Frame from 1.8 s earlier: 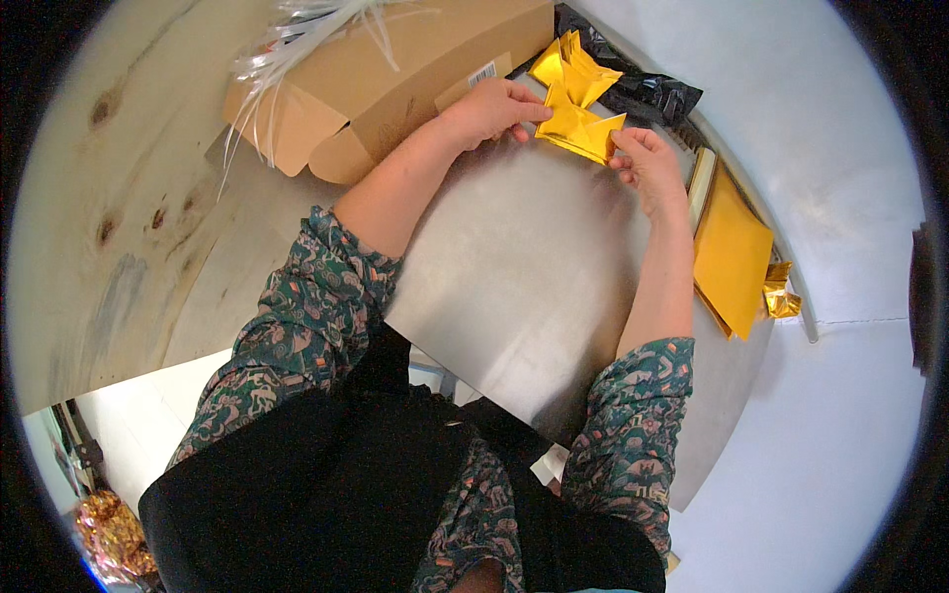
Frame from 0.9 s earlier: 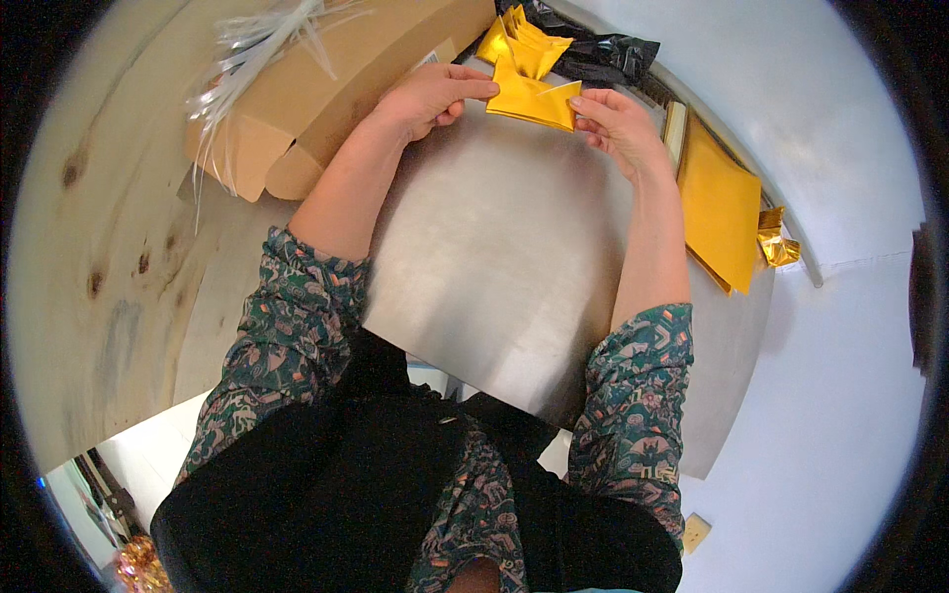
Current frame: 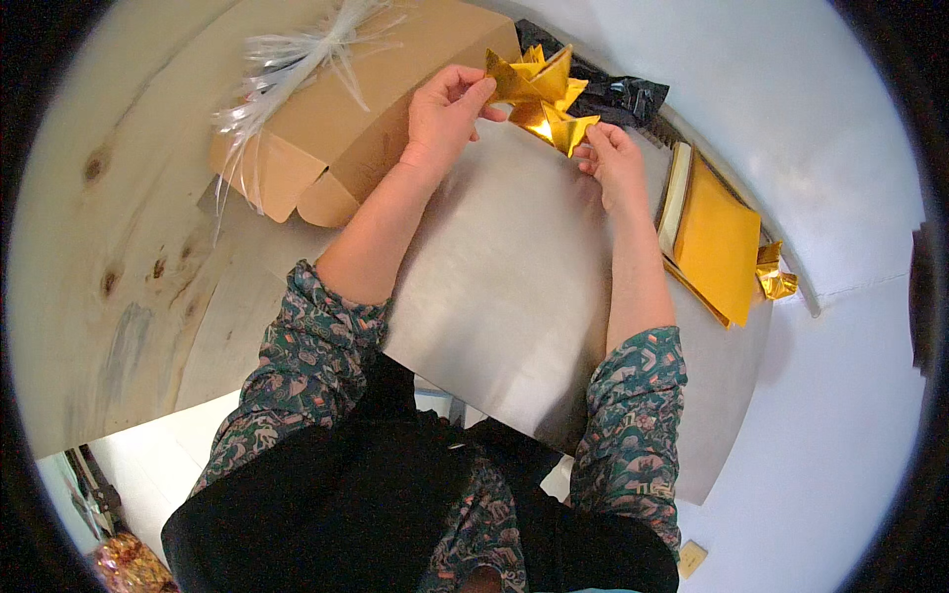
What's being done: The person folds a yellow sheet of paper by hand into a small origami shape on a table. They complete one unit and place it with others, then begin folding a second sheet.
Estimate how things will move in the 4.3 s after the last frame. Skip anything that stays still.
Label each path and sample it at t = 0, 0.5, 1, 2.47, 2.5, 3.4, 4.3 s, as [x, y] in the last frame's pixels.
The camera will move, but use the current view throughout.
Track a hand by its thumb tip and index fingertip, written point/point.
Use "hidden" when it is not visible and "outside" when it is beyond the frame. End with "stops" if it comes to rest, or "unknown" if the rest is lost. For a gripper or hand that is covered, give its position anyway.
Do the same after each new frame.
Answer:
folded gold paper origami unit: [529, 80] [535, 75] [605, 113] [598, 358] [596, 358] [572, 365] [567, 334]
folded gold paper origami unit: [553, 127] [551, 110] [507, 132] stops
left hand: [490, 83]/[489, 83] [492, 74]/[496, 73] [546, 128]/[553, 111] [565, 345]/[573, 339] [563, 342]/[571, 336] [538, 363]/[551, 346] [609, 303]/[596, 300]
right hand: [588, 125]/[582, 125] [576, 112]/[573, 110] [645, 115]/[604, 114] [637, 381]/[640, 361] [635, 382]/[638, 363] [593, 408]/[634, 393] [548, 357]/[568, 350]

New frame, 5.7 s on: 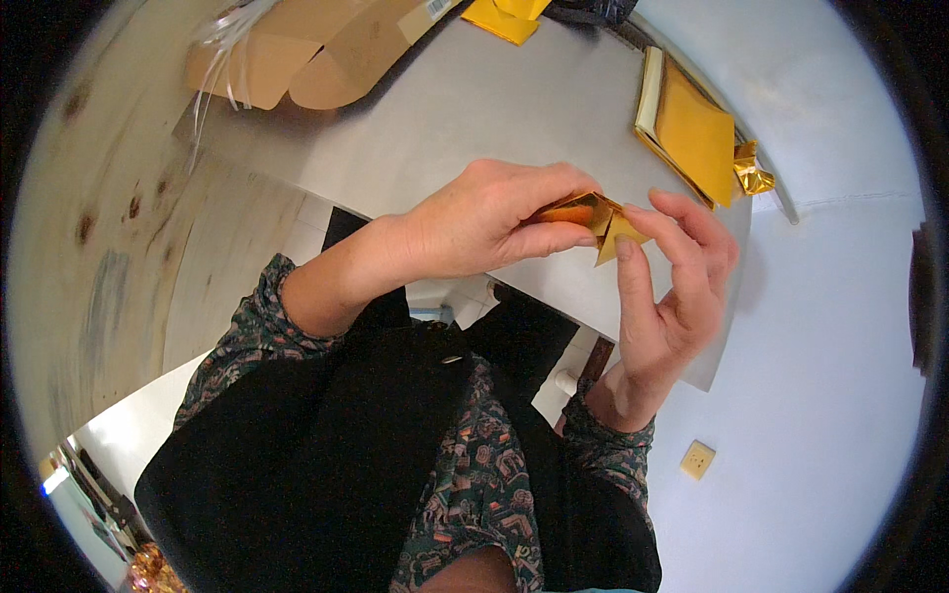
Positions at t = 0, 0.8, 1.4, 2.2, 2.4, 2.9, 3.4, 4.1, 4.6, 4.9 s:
folded gold paper origami unit: [593, 219] [594, 211] [585, 211] [587, 209] [587, 207] [587, 216] [586, 224] [586, 236] [582, 242] [580, 242]
left hand: [582, 238]/[596, 199] [579, 210]/[588, 196] [566, 203]/[591, 159] [566, 200]/[584, 180] [566, 192]/[583, 178] [569, 199]/[595, 180] [567, 223]/[593, 166] [571, 216]/[590, 186] [572, 219]/[585, 194] [573, 217]/[583, 192]
right hand: [618, 244]/[635, 220] [602, 225]/[620, 200] [589, 224]/[614, 210] [585, 216]/[605, 201] [581, 212]/[605, 201] [581, 216]/[599, 211] [585, 222]/[603, 213] [586, 222]/[605, 215] [581, 226]/[600, 216] [576, 226]/[598, 217]

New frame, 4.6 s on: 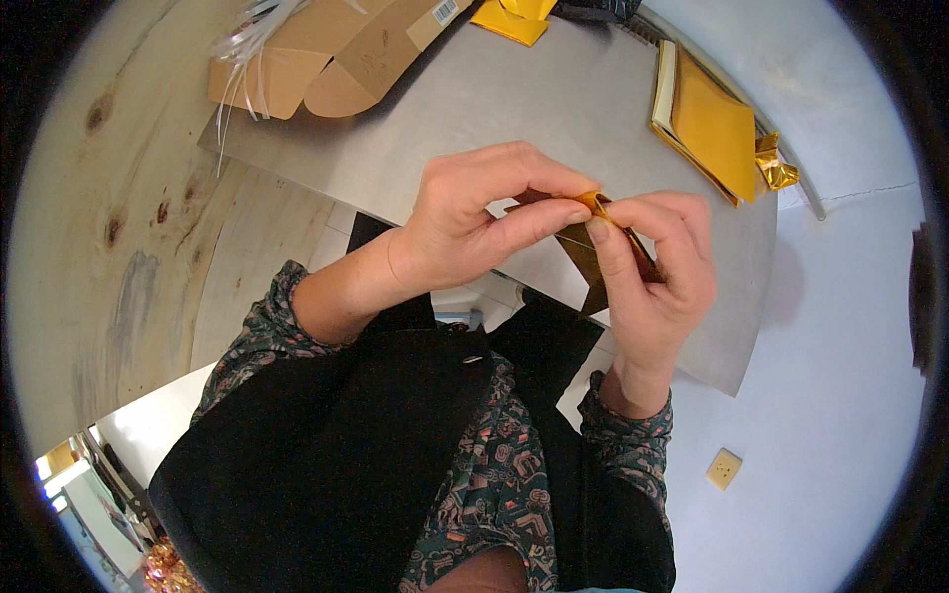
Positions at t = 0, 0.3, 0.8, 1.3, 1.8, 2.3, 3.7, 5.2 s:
folded gold paper origami unit: [587, 237] [585, 238] [584, 223] [583, 213] [581, 216] [571, 226] [574, 229] [594, 161]
left hand: [576, 214]/[588, 188] [578, 212]/[586, 186] [569, 188]/[576, 177] [559, 169]/[564, 167] [566, 179]/[567, 174] [570, 175]/[562, 179] [565, 200]/[526, 217] [547, 155]/[555, 139]
right hand: [587, 221]/[605, 210] [582, 221]/[602, 211] [571, 219]/[594, 196] [590, 215]/[611, 187] [591, 214]/[606, 197] [582, 198]/[590, 196] [583, 197]/[584, 196] [652, 156]/[610, 136]

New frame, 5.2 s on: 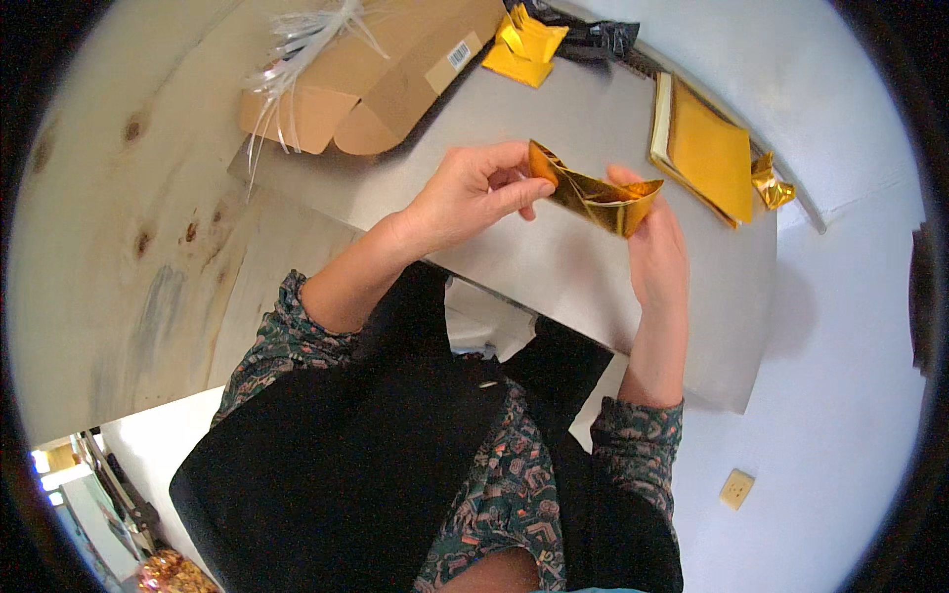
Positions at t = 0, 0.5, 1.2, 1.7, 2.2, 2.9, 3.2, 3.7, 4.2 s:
folded gold paper origami unit: [592, 196] [570, 169] [545, 132] [537, 70] [531, 78] [534, 81] [532, 82] [532, 83] [531, 59]
folded gold paper origami unit: [517, 64] [517, 64] [517, 64] [517, 64] [517, 64] [528, 83] [528, 85] [533, 87] [535, 56]
left hand: [549, 192]/[556, 177] [534, 160]/[535, 169] [515, 120]/[515, 127] [493, 59]/[491, 58] [504, 64]/[495, 62] [509, 83]/[506, 77] [510, 83]/[507, 77] [506, 84]/[501, 76] [502, 58]/[499, 47]
right hand: [644, 188]/[606, 172] [599, 196]/[597, 185] [573, 145]/[573, 149] [565, 79]/[562, 84] [553, 78]/[556, 84] [559, 75]/[566, 72] [560, 75]/[565, 76] [559, 78]/[564, 77] [552, 59]/[557, 54]

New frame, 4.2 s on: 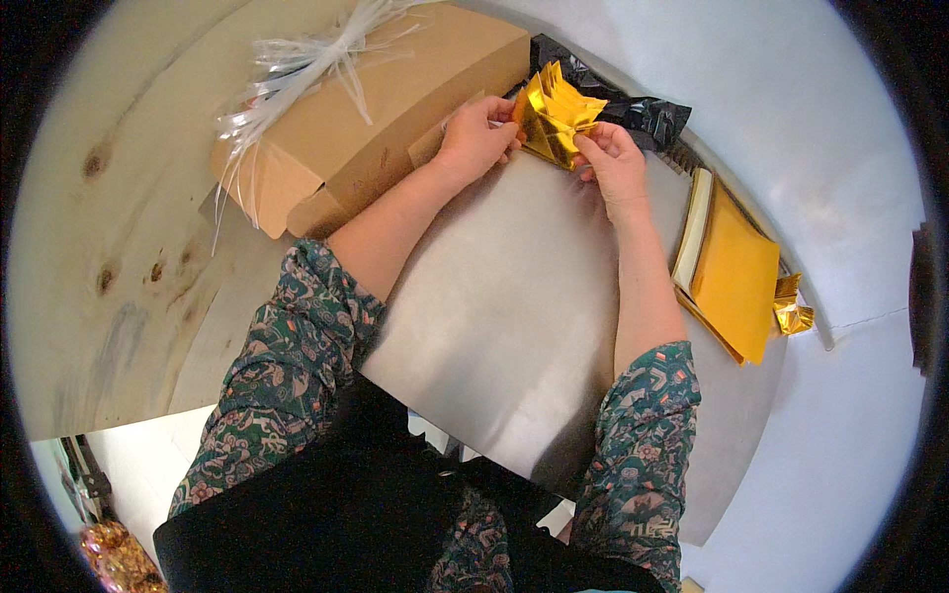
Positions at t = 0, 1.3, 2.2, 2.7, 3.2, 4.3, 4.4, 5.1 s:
folded gold paper origami unit: [550, 130] [562, 111] [561, 114] [552, 118] [551, 111] [540, 123] [539, 125] [506, 154]
gold foil sheet with pale back: [737, 271] [737, 271] [737, 271] [737, 271] [737, 271] [693, 259] [682, 265] [562, 355]
left hand: [517, 124]/[516, 110] [560, 142]/[544, 115] [557, 143]/[545, 121] [552, 146]/[539, 118] [554, 138]/[539, 111] [557, 150]/[552, 124] [557, 150]/[553, 123] [445, 385]/[489, 361]
right hand: [574, 135]/[581, 129] [573, 125]/[588, 117] [589, 171]/[569, 145] [579, 181]/[567, 155] [685, 268]/[717, 250] [704, 279]/[706, 279] [698, 282]/[697, 283] [669, 367]/[673, 361]

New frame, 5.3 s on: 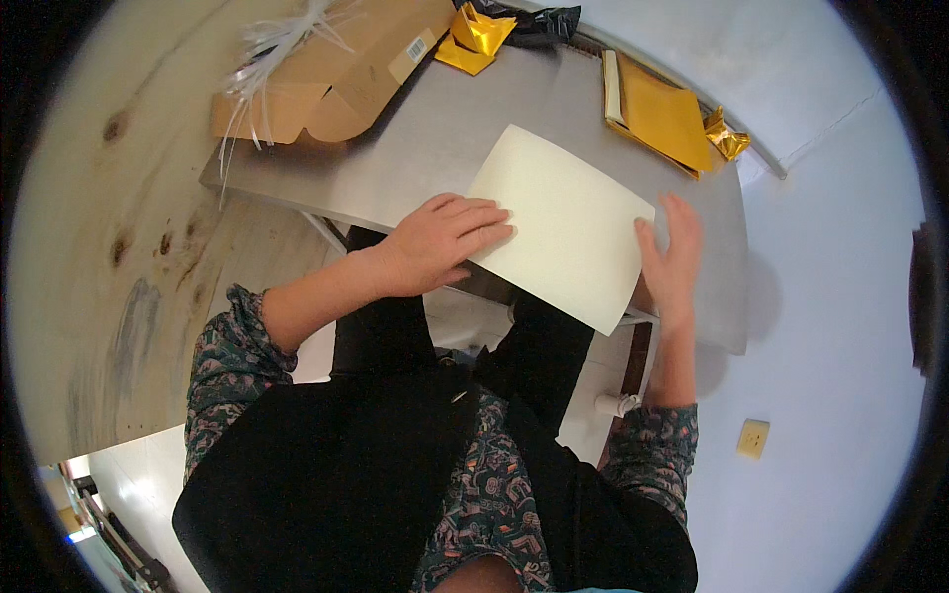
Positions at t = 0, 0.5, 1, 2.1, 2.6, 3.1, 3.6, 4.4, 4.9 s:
gold foil sheet with pale back: [558, 227] [561, 225] [564, 222] [570, 238] [571, 233] [579, 246] [574, 246] [576, 235] [576, 226]
left hand: [463, 274]/[509, 234] [501, 211]/[492, 205] [488, 196]/[483, 176] [497, 199]/[506, 177] [490, 198]/[499, 173] [501, 223]/[522, 185] [502, 214]/[521, 172] [492, 214]/[505, 181] [487, 231]/[495, 188]
right hand: [637, 225]/[658, 198] [622, 298]/[623, 276] [651, 256]/[651, 255] [682, 273]/[700, 244] [684, 258]/[704, 228] [682, 276]/[707, 246] [688, 277]/[699, 247] [681, 284]/[696, 258] [662, 283]/[667, 267]

